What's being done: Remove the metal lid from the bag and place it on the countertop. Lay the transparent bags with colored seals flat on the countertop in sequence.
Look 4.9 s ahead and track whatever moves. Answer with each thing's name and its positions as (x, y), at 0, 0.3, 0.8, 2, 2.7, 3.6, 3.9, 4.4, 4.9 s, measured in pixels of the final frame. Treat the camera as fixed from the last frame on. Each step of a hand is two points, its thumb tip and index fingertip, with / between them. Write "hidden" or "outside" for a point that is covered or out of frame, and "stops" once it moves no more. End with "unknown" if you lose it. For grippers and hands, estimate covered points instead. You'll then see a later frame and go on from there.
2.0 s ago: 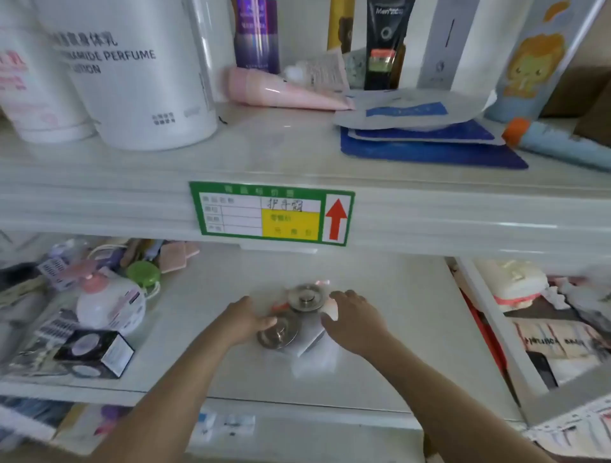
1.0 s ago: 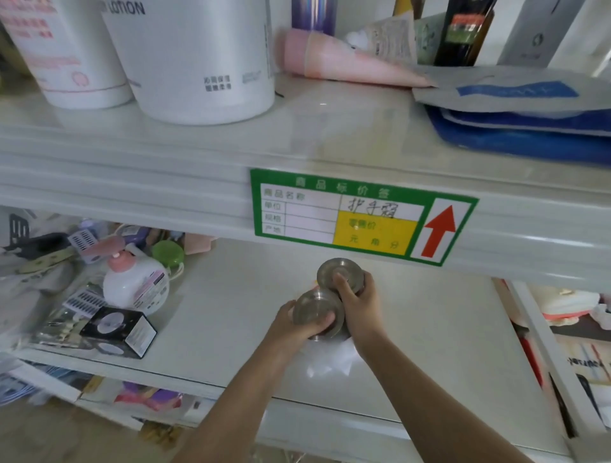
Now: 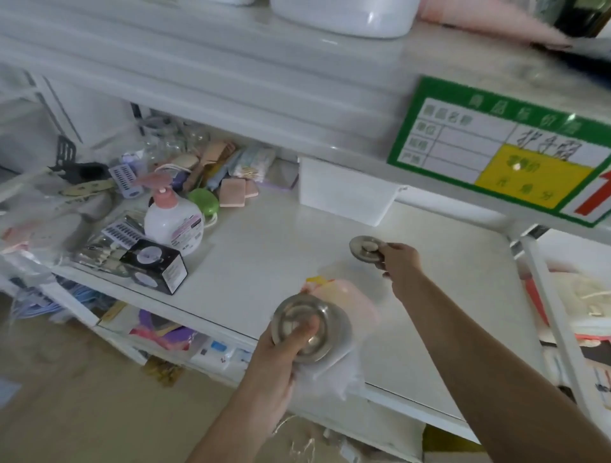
small round metal lid: (367, 249) (350, 246) stops
medium round metal lid: (304, 328) (284, 336) (302, 308) (343, 288) hidden (346, 288) (345, 287) (346, 277) (348, 279)
large round metal lid: hidden hidden hidden hidden (297, 316) (330, 339) (344, 337) stops
translucent bag with pink seal: (342, 339) (324, 343) (322, 352) (274, 335) (325, 360) (227, 321) (228, 327) (237, 330) (308, 337)
left hand: (320, 327)/(316, 303) (304, 334)/(295, 295) (327, 307)/(326, 295) (266, 352)/(262, 320) (305, 358)/(303, 302) (211, 322)/(197, 283) (213, 327)/(198, 285) (219, 331)/(205, 288) (292, 338)/(284, 311)
right hand: (377, 244)/(377, 249) (364, 245)/(367, 250) (322, 293)/(320, 297) (359, 294)/(354, 300) (301, 312)/(297, 305) (342, 328)/(346, 332) (324, 316)/(334, 291) (333, 302)/(338, 288) (350, 326)/(336, 325)

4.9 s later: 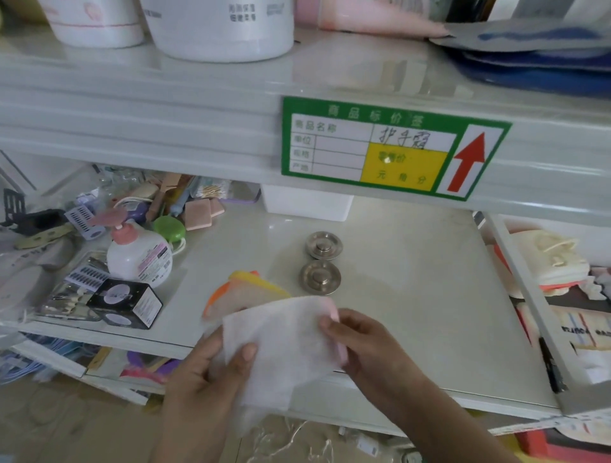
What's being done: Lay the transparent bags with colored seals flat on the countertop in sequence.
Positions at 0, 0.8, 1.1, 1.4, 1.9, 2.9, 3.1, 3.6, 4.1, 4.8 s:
translucent bag with pink seal: (282, 344) (404, 274) (382, 260) (384, 270) stops
small translucent bag with yellow seal: (256, 288) (266, 351) (281, 349) (296, 354) (327, 354) (450, 271) (453, 288) stops
large translucent bag with yellow seal: hidden hidden hidden hidden hidden hidden hidden hidden (407, 354) (393, 350)
translucent bag with orange seal: (220, 307) (219, 332) (239, 333) (258, 335) (291, 337) (313, 384) (328, 382) (396, 396) (323, 378) (326, 402)
left hand: (263, 348)/(253, 323) (268, 369)/(243, 316) (283, 374)/(253, 311) (302, 380)/(265, 309) (340, 385)/(325, 337) (314, 383)/(308, 351) (326, 385)/(291, 333) (404, 403)/(375, 337) (305, 376)/(295, 334) (300, 396)/(294, 351)
right hand: (322, 325)/(310, 326) (395, 249)/(386, 246) (383, 235)/(372, 231) (386, 247)/(379, 241) (346, 332)/(340, 359) (466, 254)/(459, 256) (460, 274)/(475, 272) (398, 354)/(370, 358) (413, 344)/(405, 340) (408, 325)/(429, 305)

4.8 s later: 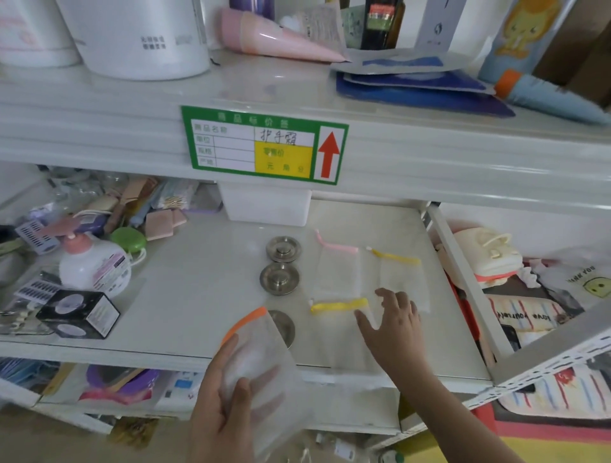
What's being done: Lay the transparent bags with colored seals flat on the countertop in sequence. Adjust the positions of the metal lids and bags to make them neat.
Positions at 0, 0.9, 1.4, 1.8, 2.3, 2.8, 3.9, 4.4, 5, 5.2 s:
small round metal lid: (284, 250) (284, 250) (284, 250) (282, 246) (282, 238) stops
medium round metal lid: (280, 279) (280, 279) (280, 279) (280, 279) (274, 276) (278, 264) (275, 270) stops
large round metal lid: (280, 328) (280, 328) (274, 330) (272, 330) (271, 330) (270, 316) stops
translucent bag with pink seal: (338, 271) (338, 271) (338, 271) (338, 271) (338, 271) (338, 271) (333, 265) (328, 257) stops
small translucent bag with yellow seal: (401, 282) (401, 282) (401, 282) (401, 282) (401, 282) (401, 282) (401, 282) (401, 282) (397, 275) (386, 269)
large translucent bag with yellow seal: (341, 342) (341, 342) (341, 342) (341, 342) (341, 342) (341, 342) (341, 342) (341, 342) (333, 325) (333, 327)
translucent bag with orange seal: (269, 382) (429, 358) (420, 353) stops
left hand: (247, 380)/(241, 340) (343, 370)/(351, 335) (282, 387)/(280, 344) (281, 397)/(282, 354) (276, 390)/(278, 349) (285, 364)/(276, 329) (296, 386)/(296, 352) (369, 401)/(356, 350) (328, 348)/(341, 323) (327, 353)/(338, 325)
right hand: (356, 314)/(375, 295) (426, 331)/(437, 328) (347, 281)/(343, 271) (272, 266)/(277, 249) (273, 291)/(268, 280) (270, 284)/(270, 271) (331, 277)/(335, 277) (351, 256)/(356, 242) (415, 326)/(406, 296) (392, 282)/(398, 286)

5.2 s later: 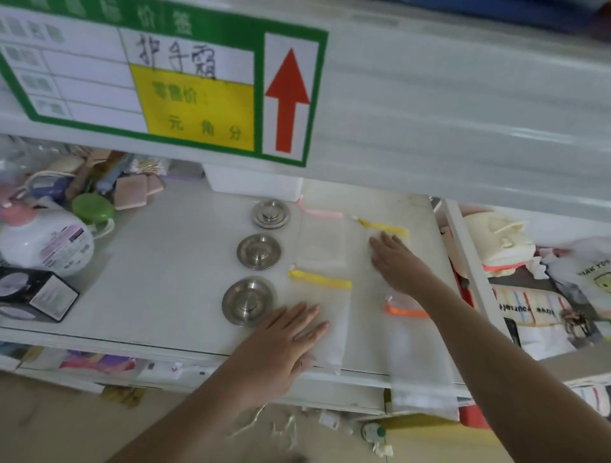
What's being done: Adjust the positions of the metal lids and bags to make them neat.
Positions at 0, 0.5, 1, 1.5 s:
translucent bag with orange seal: (420, 361) (420, 361) (404, 338) (390, 330)
left hand: (310, 352)/(324, 319) (324, 366)/(328, 323) (326, 368)/(331, 330) (328, 362)/(335, 326)
right hand: (390, 270)/(396, 274) (397, 269)/(398, 247) (396, 343)/(398, 314) (387, 333)/(387, 308)

